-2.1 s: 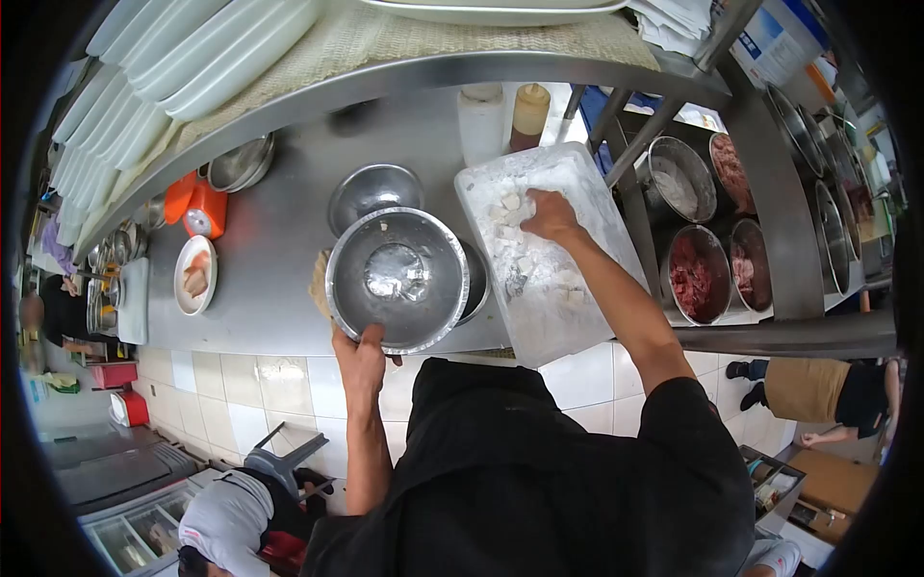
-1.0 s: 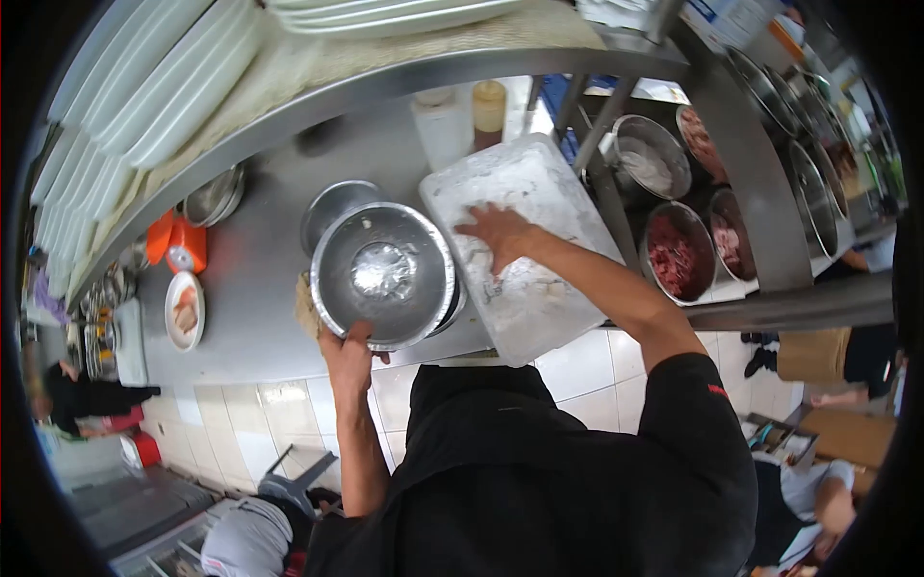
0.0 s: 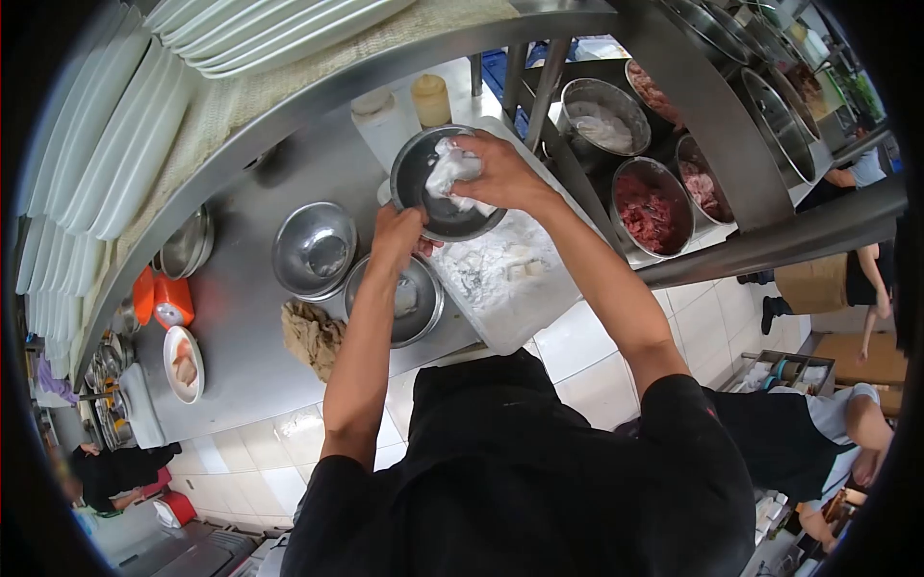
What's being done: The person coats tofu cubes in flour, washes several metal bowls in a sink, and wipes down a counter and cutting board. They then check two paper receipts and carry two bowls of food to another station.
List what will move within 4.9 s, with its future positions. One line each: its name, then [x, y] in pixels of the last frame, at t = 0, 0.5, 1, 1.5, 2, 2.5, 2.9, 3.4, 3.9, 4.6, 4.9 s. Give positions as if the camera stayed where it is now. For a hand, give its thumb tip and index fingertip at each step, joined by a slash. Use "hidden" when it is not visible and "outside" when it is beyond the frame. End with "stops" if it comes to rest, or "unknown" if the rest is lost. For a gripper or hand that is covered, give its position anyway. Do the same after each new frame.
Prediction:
metal mixing bowl: [448, 182] [412, 185] [405, 187] [447, 190] [423, 185] [414, 183] [447, 181] [405, 179] [401, 186] [403, 187] [410, 198]
handful of floured tofu cubes: [453, 170] [413, 195] [404, 195] [442, 199] [423, 199] [414, 194] [446, 196] [407, 186] [402, 190] [404, 190] [411, 201]
handful of floured tofu cubes: hidden [487, 242] [495, 228] [479, 162] hidden hidden hidden hidden hidden hidden hidden
handful of floured tofu cubes: hidden hidden hidden hidden [501, 247] [496, 233] [461, 151] hidden hidden hidden hidden
left hand: [423, 209]/[426, 207] [391, 221]/[398, 217] [387, 220]/[390, 216] [420, 215]/[427, 210] [399, 217]/[405, 214] [392, 215]/[395, 207] [424, 209]/[427, 205] [383, 212]/[387, 213] [379, 218]/[376, 215] [377, 216]/[382, 218] [381, 229]/[389, 228]
right hand: [464, 181]/[457, 138] [486, 255]/[470, 218] [492, 242]/[488, 213] [484, 166]/[489, 142] [507, 260]/[503, 214] [497, 247]/[500, 213] [459, 171]/[464, 133] [467, 274]/[445, 245] [485, 228]/[483, 192] [474, 193]/[471, 180] [501, 178]/[509, 154]

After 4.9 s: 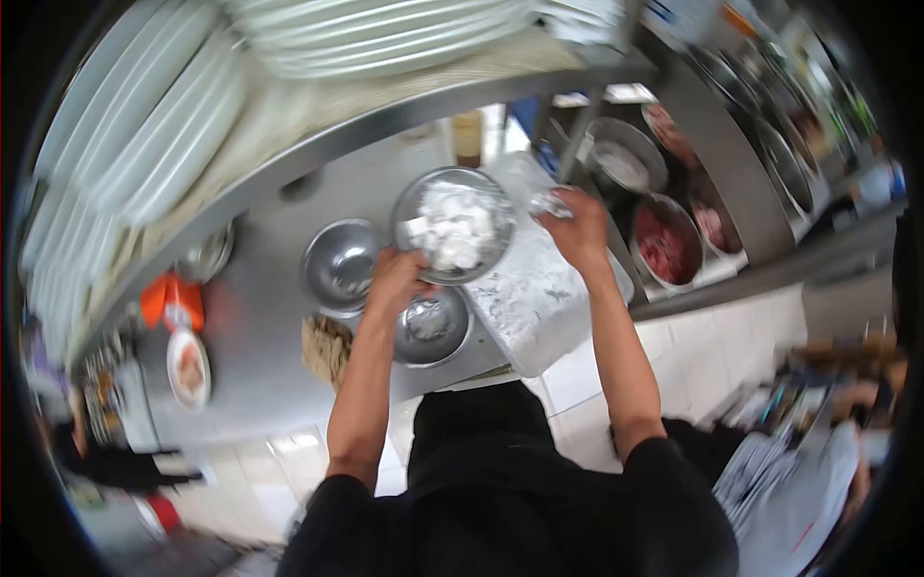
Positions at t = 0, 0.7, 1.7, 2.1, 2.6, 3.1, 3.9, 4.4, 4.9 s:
metal mixing bowl: [453, 225] [230, 491] [164, 548] [144, 536] [143, 553] [126, 532] [114, 499] [103, 419] [91, 390]
handful of floured tofu cubes: [453, 228] [173, 554] [141, 549] [122, 535] [133, 547] hidden [108, 516] [97, 439] [87, 400]
left hand: [424, 253]/[430, 252] [262, 503]/[263, 492] [186, 555]/[187, 551] [161, 544]/[162, 540] [165, 566]/[166, 564] [135, 540]/[139, 540] [203, 558]/[205, 556] [145, 521]/[147, 521] [143, 516]/[146, 516]
right hand: [542, 212]/[550, 190] [233, 486]/[219, 485] [158, 555]/[155, 555] [129, 515]/[130, 512] [141, 543]/[147, 539] [127, 520]/[132, 519] [118, 499]/[124, 500] [106, 422]/[109, 417] [96, 385]/[96, 391]

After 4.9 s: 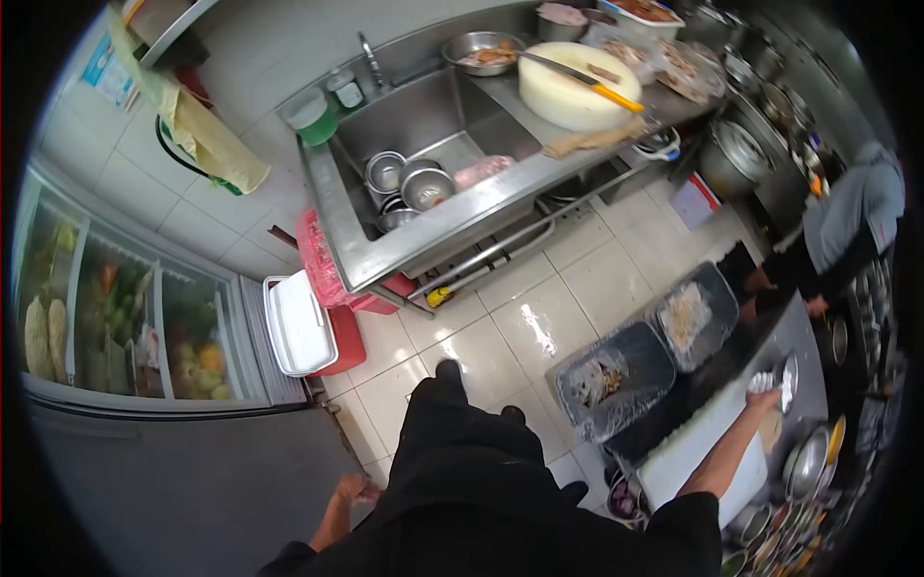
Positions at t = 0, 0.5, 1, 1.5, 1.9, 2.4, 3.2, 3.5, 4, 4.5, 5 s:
metal mixing bowl: [787, 382] [787, 340] [787, 340] hidden hidden hidden hidden hidden hidden hidden hidden
handful of floured tofu cubes: [785, 385] [724, 225] hidden hidden hidden hidden hidden hidden hidden hidden hidden
wide steel bowl: [427, 189] [427, 189] [427, 189] [427, 189] [426, 201] [394, 122] [398, 105] [398, 109] [389, 90] [325, 149] [310, 138]
wide steel bowl: [400, 219] [400, 219] [400, 219] [400, 219] [400, 219] [400, 219] [400, 219] [400, 219] [407, 219] [402, 220] [401, 130]
left hand: [365, 467]/[369, 467] [376, 116]/[363, 116] [377, 89]/[384, 89] [395, 111]/[403, 110] [392, 110]/[392, 118] [383, 143]/[384, 149] [393, 120]/[402, 129] [386, 123]/[384, 127] [381, 109]/[376, 94] [310, 163]/[308, 162] [339, 132]/[332, 135]
right hand: [776, 374]/[768, 375] [537, 199]/[533, 198] [429, 118]/[428, 119] [395, 97]/[394, 100] [441, 194]/[451, 189] [409, 125]/[408, 109] [397, 107]/[400, 113] [398, 126]/[394, 112] [404, 199]/[403, 191] [397, 216]/[402, 216] [397, 118]/[398, 123]

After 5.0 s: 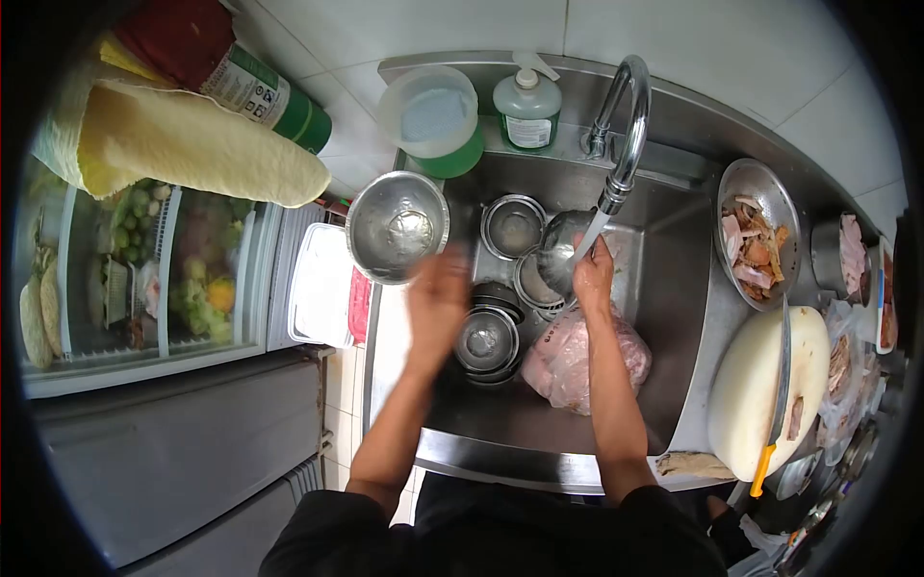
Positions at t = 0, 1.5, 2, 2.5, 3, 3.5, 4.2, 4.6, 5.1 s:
wide steel bowl: [570, 248] [502, 224] [397, 225] stops
small steel bowl: [485, 340] [488, 339] [487, 339] [584, 265] [586, 248] [449, 322] [386, 328] [381, 358] [381, 358]
small steel bowl: hidden hidden hidden [488, 343] [488, 343] [492, 342] [484, 338] [485, 340] [545, 268]
left hand: [455, 262]/[443, 243] [453, 236]/[457, 187] [342, 258]/[331, 250] [576, 221]/[578, 216] [571, 245]/[555, 227] [413, 332]/[412, 300] [350, 339]/[327, 336] [344, 361]/[329, 353] [516, 300]/[502, 293]
right hand: [577, 237]/[574, 237] [497, 343]/[509, 312] [461, 354]/[472, 351] [603, 242]/[590, 234] [556, 280]/[562, 255] [490, 360]/[492, 337] [493, 374]/[495, 363] [503, 330]/[509, 320] [574, 274]/[583, 261]

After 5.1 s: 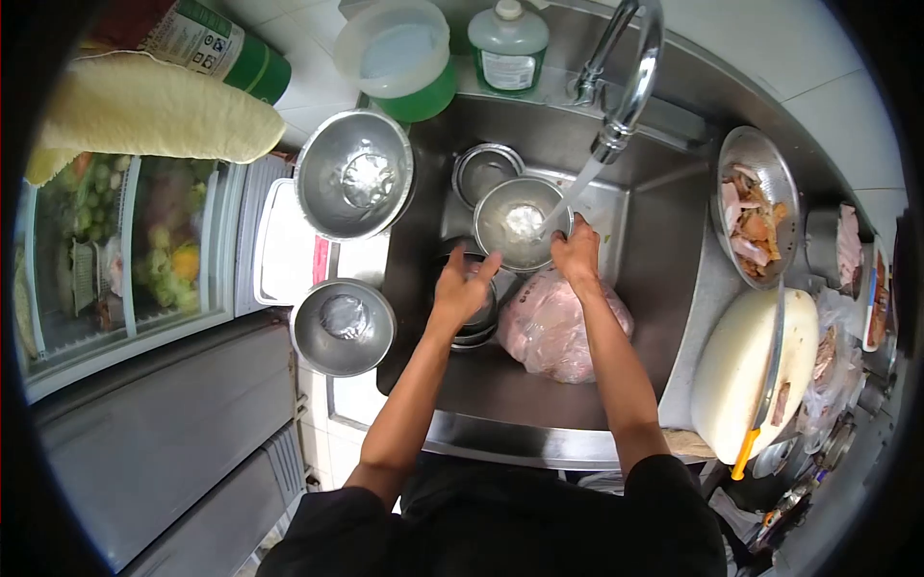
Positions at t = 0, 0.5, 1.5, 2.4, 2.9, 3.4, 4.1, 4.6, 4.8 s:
small steel bowl: [523, 224] [580, 191] [531, 214] [346, 340] stops
small steel bowl: hidden hidden [464, 310] [472, 291] [503, 264] [537, 224] [571, 223] [544, 207] [545, 205]
left hand: [489, 258]/[474, 249] [543, 195]/[532, 191] [496, 210]/[495, 179] [272, 375]/[276, 373] [472, 313]/[455, 298] [511, 226]/[502, 202] [556, 186]/[553, 177] [515, 211]/[513, 197] [523, 228]/[510, 192]
right hand: [554, 232]/[565, 218] [558, 239]/[559, 212] [506, 265]/[510, 213] [488, 278]/[483, 258] [534, 256]/[535, 236] [518, 279]/[513, 245] [584, 196]/[565, 204] [533, 267]/[525, 213] [522, 246]/[528, 202]

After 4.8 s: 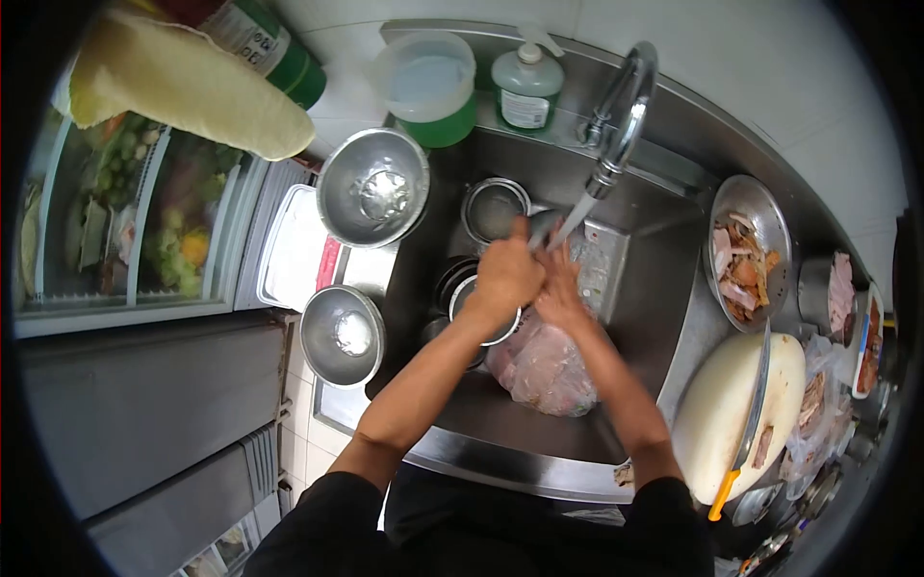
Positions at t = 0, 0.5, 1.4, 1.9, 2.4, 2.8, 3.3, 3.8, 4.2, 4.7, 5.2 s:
small steel bowl: [546, 238] [313, 319] [334, 339] [334, 320] [334, 320] [334, 320] hidden hidden hidden hidden hidden
small steel bowl: hidden [534, 259] [530, 262] [533, 249] [574, 250] [569, 238] [356, 308] [332, 320] stops
small steel bowl: [484, 309] [484, 309] [484, 309] [484, 309] [484, 309] [484, 309] [481, 309] [519, 280] [552, 254] [576, 251] [569, 241]
left hand: [522, 256]/[514, 222] [280, 316]/[282, 316] [311, 329]/[301, 319] [349, 326]/[342, 314] [554, 222]/[540, 219] [541, 237]/[533, 217] [318, 315]/[317, 287] [355, 326]/[357, 325] [518, 261]/[514, 236] [586, 224]/[583, 210] [544, 227]/[553, 229]
right hand: [520, 275]/[530, 234] [523, 301]/[527, 275] [526, 244]/[533, 252] [550, 235]/[546, 246] [585, 242]/[575, 239] [545, 256]/[553, 218] [500, 318]/[521, 301] [549, 300]/[555, 286] [558, 278]/[578, 250] [586, 251]/[578, 263] [578, 235]/[568, 232]

